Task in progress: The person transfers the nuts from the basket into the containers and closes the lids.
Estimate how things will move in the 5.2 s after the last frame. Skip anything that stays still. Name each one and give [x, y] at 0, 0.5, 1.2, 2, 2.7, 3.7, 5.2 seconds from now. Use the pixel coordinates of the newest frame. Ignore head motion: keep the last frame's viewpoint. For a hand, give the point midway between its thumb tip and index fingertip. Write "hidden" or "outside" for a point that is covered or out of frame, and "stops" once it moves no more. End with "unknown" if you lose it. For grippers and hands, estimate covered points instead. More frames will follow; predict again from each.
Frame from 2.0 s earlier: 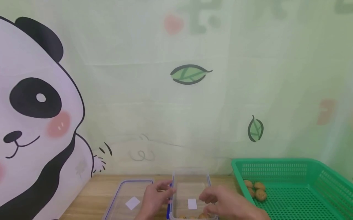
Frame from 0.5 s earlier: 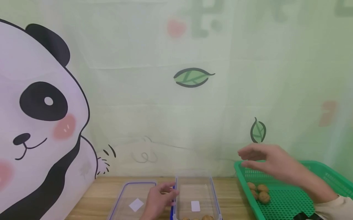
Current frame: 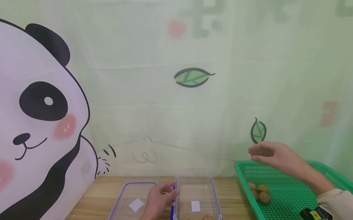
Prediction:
brown walnut: [263, 189] [263, 189] [263, 189] [263, 189] [263, 187] [263, 180] [223, 163]
right hand: [242, 151] [247, 159] [251, 168] [252, 175] [252, 179] [251, 174] [217, 159]

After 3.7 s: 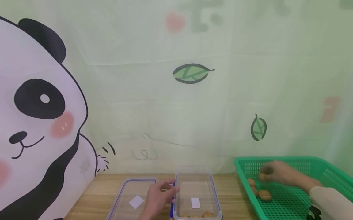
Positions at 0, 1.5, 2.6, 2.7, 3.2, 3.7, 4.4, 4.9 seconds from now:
brown walnut: [263, 177] [222, 161] [195, 183] [193, 186] [189, 194] [187, 202] [187, 207] [188, 210]
right hand: [251, 171] [217, 156] [190, 177] [189, 179] [184, 189] [183, 196] [182, 201] [183, 201]

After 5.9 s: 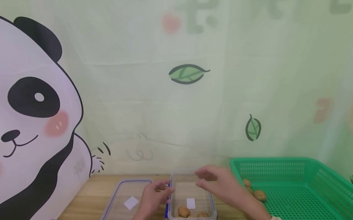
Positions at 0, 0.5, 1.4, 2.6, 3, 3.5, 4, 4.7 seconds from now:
brown walnut: [260, 196] [260, 196] [260, 196] [260, 196] [259, 195] [258, 192] [255, 179] [245, 158]
right hand: [192, 172] [210, 159] [234, 155] [246, 181] [247, 186] [248, 185] [245, 175] [236, 154]

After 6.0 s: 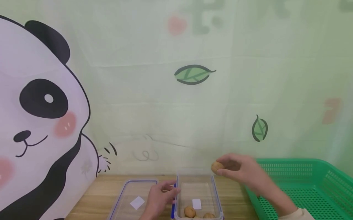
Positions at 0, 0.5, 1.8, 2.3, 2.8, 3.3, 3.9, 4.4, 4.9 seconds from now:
brown walnut: [217, 167] [207, 179] [198, 201] [199, 207] [198, 210] stops
right hand: [211, 162] [201, 172] [193, 195] [194, 201] [192, 204] [193, 204] [192, 200] [195, 190] [203, 176]

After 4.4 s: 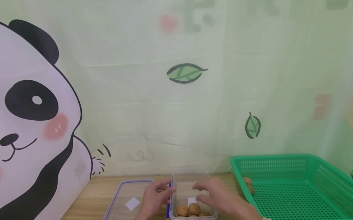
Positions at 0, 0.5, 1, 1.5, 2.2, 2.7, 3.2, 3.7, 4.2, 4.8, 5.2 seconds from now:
brown walnut: [250, 189] [250, 189] [250, 189] [250, 189] [250, 189] [250, 189] [250, 189] [250, 189] [251, 191] [250, 184] [249, 172]
right hand: [190, 189] [198, 175] [210, 157] [225, 150] [236, 155] [238, 164] [239, 174] [240, 179] [241, 184] [240, 178] [239, 167]

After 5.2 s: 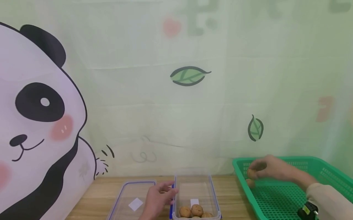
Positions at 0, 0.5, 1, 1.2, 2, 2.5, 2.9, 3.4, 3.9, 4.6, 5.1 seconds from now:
brown walnut: [252, 174] [240, 160] [226, 161] [222, 162] [207, 176] [204, 186] [204, 195] [204, 201] [205, 205] [207, 205] [205, 195]
right hand: [242, 168] [232, 156] [220, 156] [217, 158] [201, 170] [198, 181] [197, 190] [197, 197] [199, 201] [199, 201] [197, 191]

